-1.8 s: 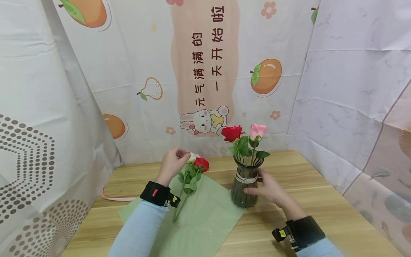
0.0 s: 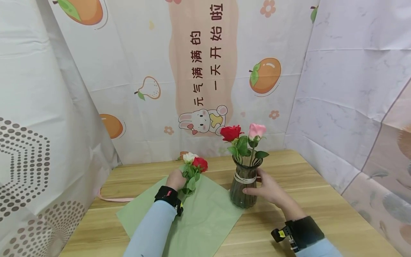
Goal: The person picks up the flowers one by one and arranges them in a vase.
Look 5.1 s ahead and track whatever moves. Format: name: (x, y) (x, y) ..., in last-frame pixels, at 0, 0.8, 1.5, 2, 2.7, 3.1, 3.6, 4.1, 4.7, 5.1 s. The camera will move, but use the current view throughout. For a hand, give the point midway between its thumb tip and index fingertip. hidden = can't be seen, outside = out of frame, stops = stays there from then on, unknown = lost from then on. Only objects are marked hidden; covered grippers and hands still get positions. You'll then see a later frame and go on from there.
white rose: (186, 172) (186, 175) (184, 171) (186, 163) (189, 161) (185, 163) (180, 163) (177, 157) (173, 147) (167, 141)
left hand: (187, 182) (186, 183) (185, 176) (188, 168) (192, 162) (187, 163) (182, 162) (178, 156) (176, 148) (171, 143)

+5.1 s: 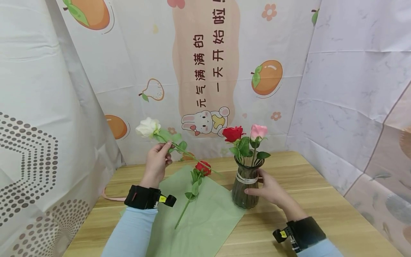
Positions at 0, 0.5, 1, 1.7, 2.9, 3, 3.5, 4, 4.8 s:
white rose: (170, 141) (163, 139) (165, 135) (174, 132) (193, 127) (194, 127) (204, 128) (215, 130) (231, 136)
left hand: (174, 143) (168, 139) (169, 135) (180, 132) (201, 129) (203, 129) (212, 130) (224, 133) (239, 140)

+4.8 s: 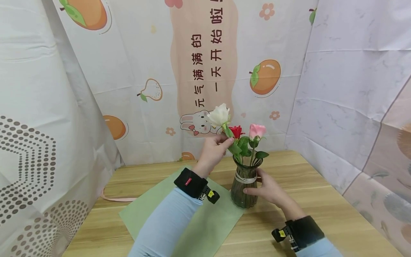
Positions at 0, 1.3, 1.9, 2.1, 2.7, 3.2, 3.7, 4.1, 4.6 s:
white rose: (229, 136) (245, 146) stops
left hand: (238, 139) (251, 155) (231, 143) (222, 140) (206, 147) (206, 158) (204, 168) (197, 178) (198, 181)

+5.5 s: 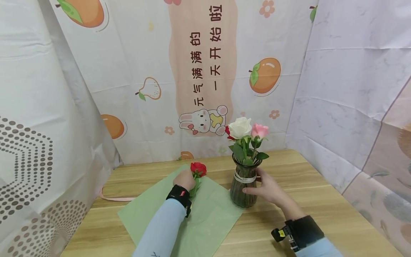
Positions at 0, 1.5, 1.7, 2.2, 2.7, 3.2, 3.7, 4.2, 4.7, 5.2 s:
red rose: (194, 185) (192, 171) (191, 167) (188, 161) (184, 153) (184, 145) (182, 135) (184, 130) (192, 130) (202, 131)
left hand: (196, 183) (193, 171) (194, 166) (191, 157) (186, 148) (185, 140) (184, 133) (185, 128) (195, 127) (205, 128)

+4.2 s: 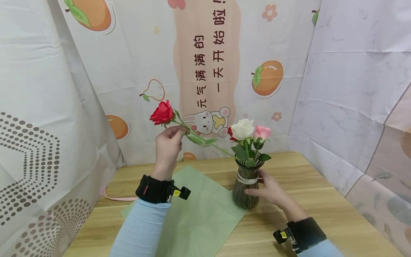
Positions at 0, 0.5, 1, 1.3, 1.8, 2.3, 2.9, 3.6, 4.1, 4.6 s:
red rose: (187, 130) (196, 131) (205, 131) (213, 133) (227, 138) (235, 143) (240, 149) (242, 153) stops
left hand: (189, 129) (198, 128) (208, 129) (215, 132) (228, 137) (237, 143) (242, 151) (245, 156) (233, 156) (205, 154)
right hand: (254, 180) (254, 180) (254, 180) (254, 180) (254, 180) (254, 180) (254, 180) (254, 180) (265, 166) (282, 156)

